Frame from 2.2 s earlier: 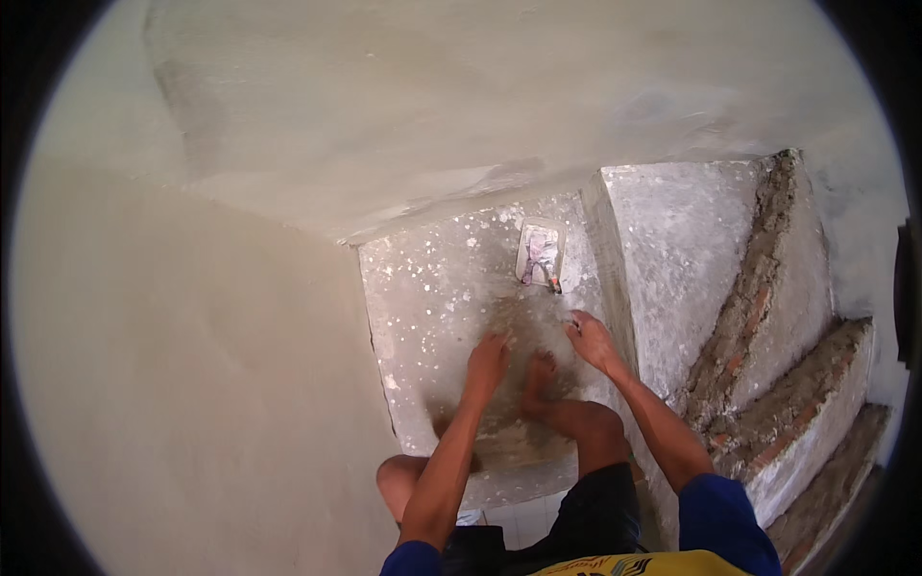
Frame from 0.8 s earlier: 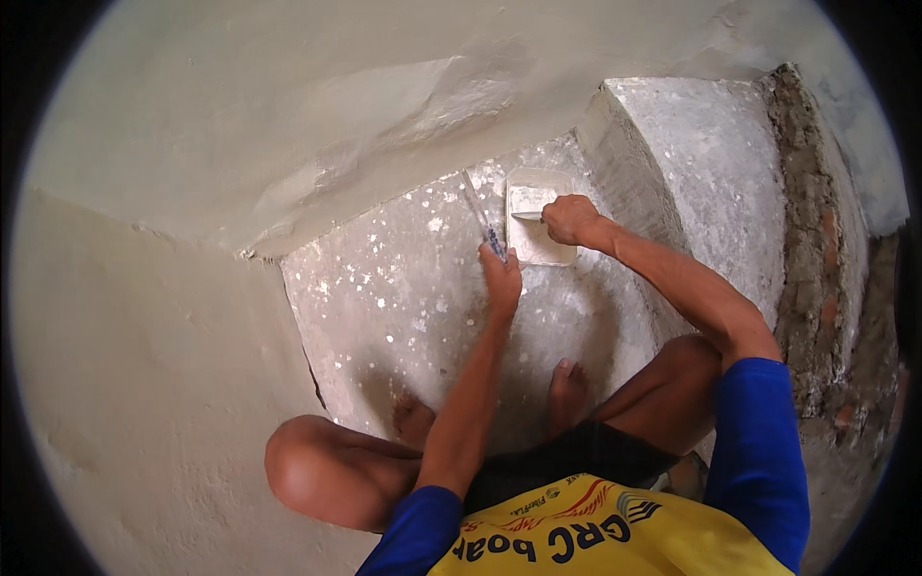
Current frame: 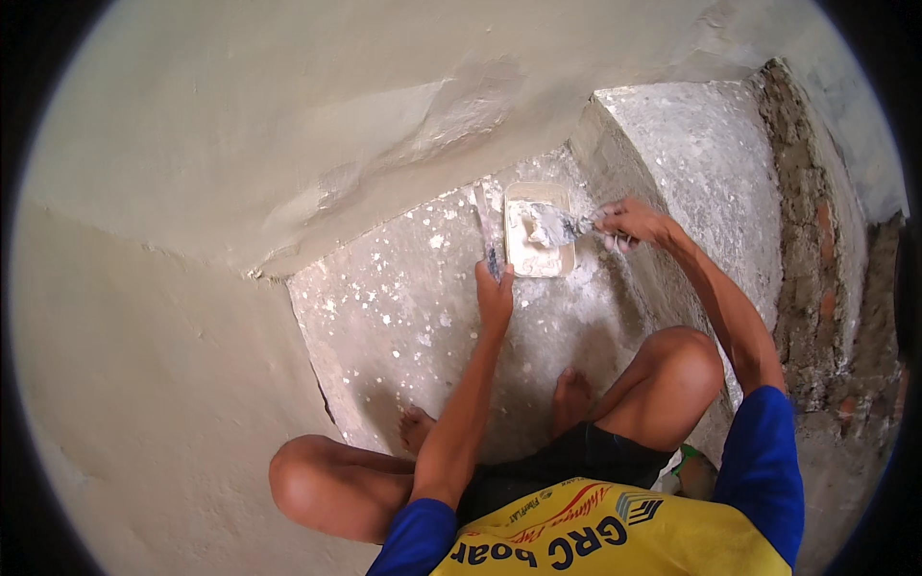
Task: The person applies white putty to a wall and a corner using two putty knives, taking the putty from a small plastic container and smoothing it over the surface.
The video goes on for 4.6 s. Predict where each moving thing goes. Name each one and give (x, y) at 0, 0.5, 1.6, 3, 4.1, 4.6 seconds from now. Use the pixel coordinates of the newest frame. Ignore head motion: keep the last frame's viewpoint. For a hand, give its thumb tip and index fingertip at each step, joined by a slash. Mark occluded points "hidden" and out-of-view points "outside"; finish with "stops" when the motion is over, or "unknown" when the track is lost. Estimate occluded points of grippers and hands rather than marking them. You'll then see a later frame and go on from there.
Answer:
narrow putty knife with pink-stained blade: (486, 238) (498, 234) (97, 354) (102, 349) (105, 343) hidden
wide putty knife with gray-blue blade: (576, 225) (601, 240) (423, 138) (458, 154) (395, 169) (437, 148)
left hand: (507, 265)/(494, 261) (503, 269)/(504, 266) (171, 401)/(184, 343) (192, 419)/(210, 351) (195, 407)/(209, 346) unknown
right hand: (598, 224)/(601, 232) (619, 254)/(603, 256) (394, 161)/(436, 126) (443, 190)/(454, 161) (386, 188)/(407, 158) (427, 158)/(443, 132)

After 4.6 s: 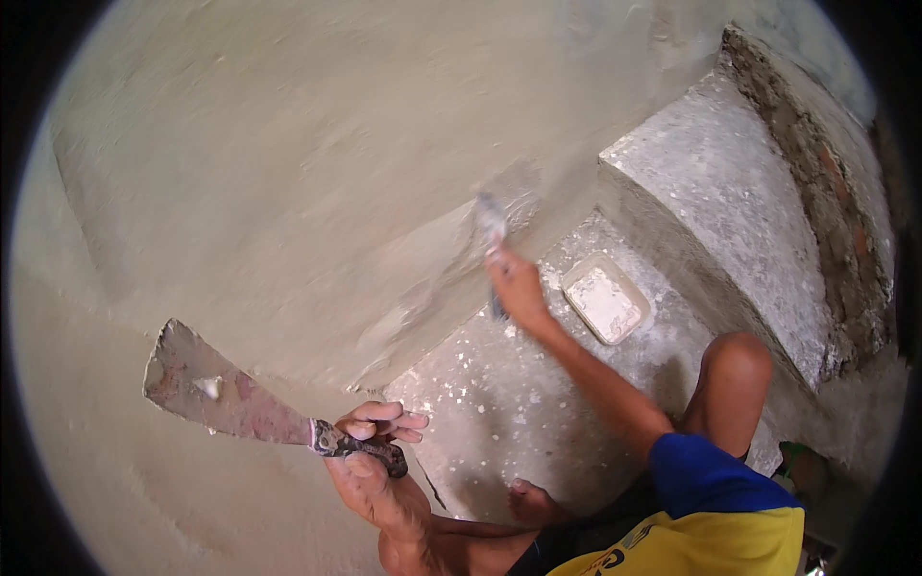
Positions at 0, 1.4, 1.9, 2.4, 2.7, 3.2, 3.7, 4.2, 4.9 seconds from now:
narrow putty knife with pink-stained blade: hidden (295, 393) (288, 412) (284, 406) (282, 414) (325, 379) (410, 370) (439, 362) (430, 362)
wide putty knife with gray-blue blade: (496, 251) (524, 281) (498, 263) (504, 307) (518, 266) (469, 331) (495, 266) (485, 275) (519, 319)
right hand: (490, 261)/(496, 235) (526, 290)/(524, 268) (508, 280)/(500, 247) (503, 323)/(512, 289) (511, 283)/(520, 254) (476, 345)/(465, 333) (500, 280)/(495, 286) (509, 282)/(477, 266) (524, 319)/(519, 325)

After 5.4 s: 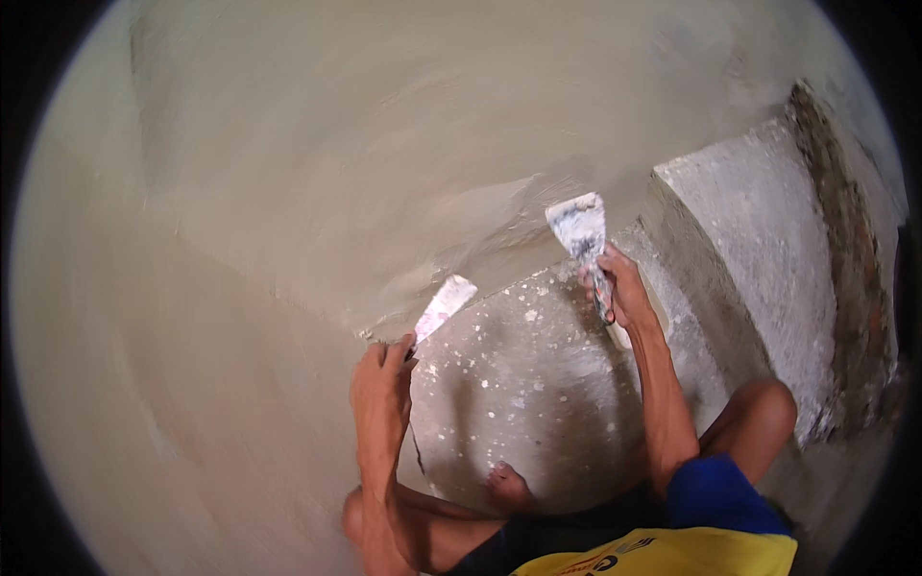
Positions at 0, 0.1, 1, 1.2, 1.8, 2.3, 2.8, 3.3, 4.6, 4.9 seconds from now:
narrow putty knife with pink-stained blade: (426, 325) (405, 319) (386, 331) (373, 325) (365, 329) (383, 329) (385, 323) (395, 318) (392, 322) (401, 321)
wide putty knife with gray-blue blade: (589, 255) (593, 252) (494, 304) (546, 247) (527, 259) (546, 261) (524, 252) (515, 248) (537, 247) (574, 224)
left hand: (413, 367)/(419, 340) (395, 367)/(394, 336) (375, 380)/(364, 348) (365, 375)/(354, 343) (362, 379)/(349, 348) (376, 376)/(363, 346) (379, 370)/(366, 337) (387, 366)/(374, 334) stops
right hand: (597, 256)/(585, 240) (591, 260)/(588, 242) (485, 304)/(502, 283) (545, 242)/(544, 252) (509, 261)/(534, 243) (530, 269)/(540, 256) (520, 246)/(514, 248) (507, 246)/(509, 233) (526, 255)/(538, 230) (564, 226)/(573, 207)

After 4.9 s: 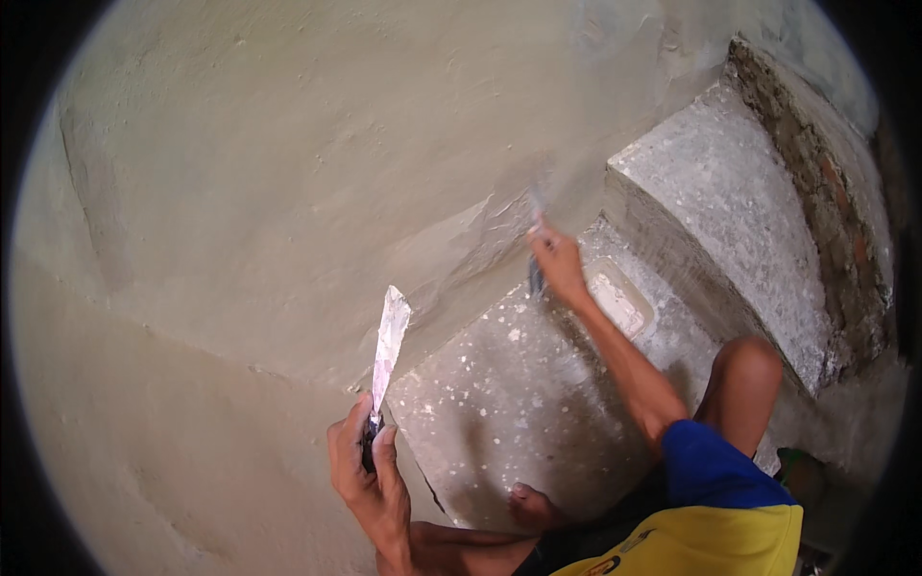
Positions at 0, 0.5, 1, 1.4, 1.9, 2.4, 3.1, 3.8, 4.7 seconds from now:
narrow putty knife with pink-stained blade: (382, 379) (388, 380) (385, 378) (366, 380) (345, 388) (352, 389) (365, 379) stops
wide putty knife with gray-blue blade: (537, 235) (514, 223) (576, 212) (477, 271) (473, 287) (486, 266) (505, 254) (517, 241) (539, 215)
left hand: (379, 432)/(362, 402) (387, 433)/(371, 401) (384, 430)/(367, 399) (369, 434)/(347, 404) (356, 439)/(331, 412) (360, 437)/(336, 411) (370, 431)/(350, 403) stops
right hand: (528, 240)/(534, 218) (539, 242)/(511, 216) (577, 221)/(581, 187) (475, 285)/(481, 245) (479, 308)/(466, 270) (491, 296)/(478, 254) (517, 281)/(500, 246) (523, 278)/(514, 237) (526, 234)/(538, 198)

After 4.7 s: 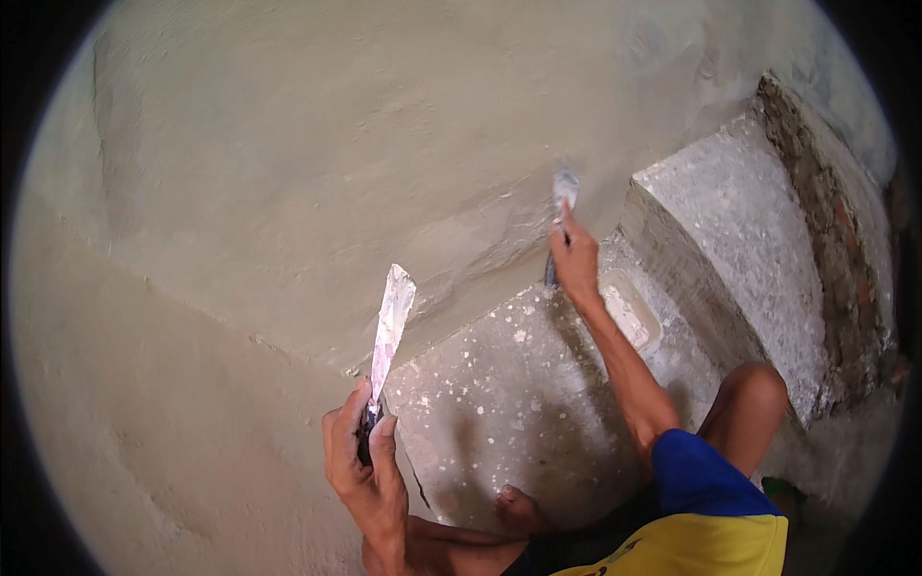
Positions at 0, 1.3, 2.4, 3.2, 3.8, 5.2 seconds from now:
narrow putty knife with pink-stained blade: (382, 363) (384, 361) (418, 346) (398, 337) (484, 361) (422, 356)
wide putty knife with gray-blue blade: (562, 219) (550, 247) (577, 212) (566, 267) (544, 288) (590, 274)
left hand: (380, 419)/(362, 387) (384, 419)/(366, 384) (412, 401)/(398, 368) (408, 389)/(402, 365) (479, 379)/(492, 390) (418, 401)/(411, 373)
right hand: (547, 236)/(563, 202) (555, 269)/(559, 233) (574, 243)/(582, 201) (578, 291)/(570, 267) (563, 307)/(549, 295) (591, 281)/(583, 295)

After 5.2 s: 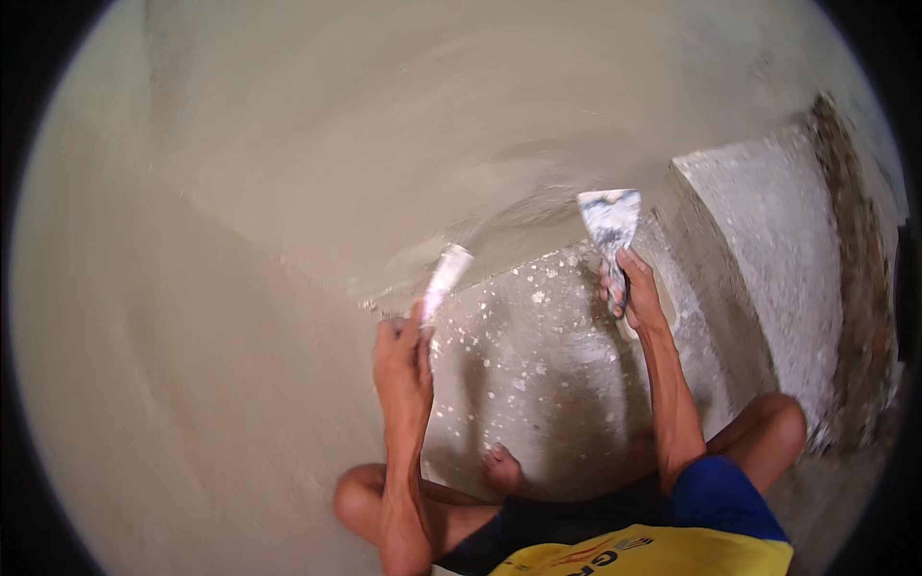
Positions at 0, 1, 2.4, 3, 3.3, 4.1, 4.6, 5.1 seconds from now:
narrow putty knife with pink-stained blade: (435, 295) (362, 315) (332, 312) (336, 308) (336, 308) (346, 301) (354, 294) (363, 287)
wide putty knife with gray-blue blade: (614, 248) (507, 278) (479, 241) (469, 226) (479, 264) (534, 265) (530, 192) (534, 254)
left hand: (423, 338)/(422, 310) (372, 357)/(362, 332) (345, 342)/(346, 324) (350, 338)/(348, 317) (350, 338)/(349, 319) (360, 332)/(354, 310) (366, 329)/(359, 302) (375, 322)/(365, 288)
right hand: (614, 254)/(604, 267) (500, 280)/(514, 264) (478, 238)/(474, 234) (460, 221)/(463, 219) (473, 259)/(471, 256) (546, 261)/(541, 276) (536, 186)/(530, 187) (546, 245)/(540, 255)

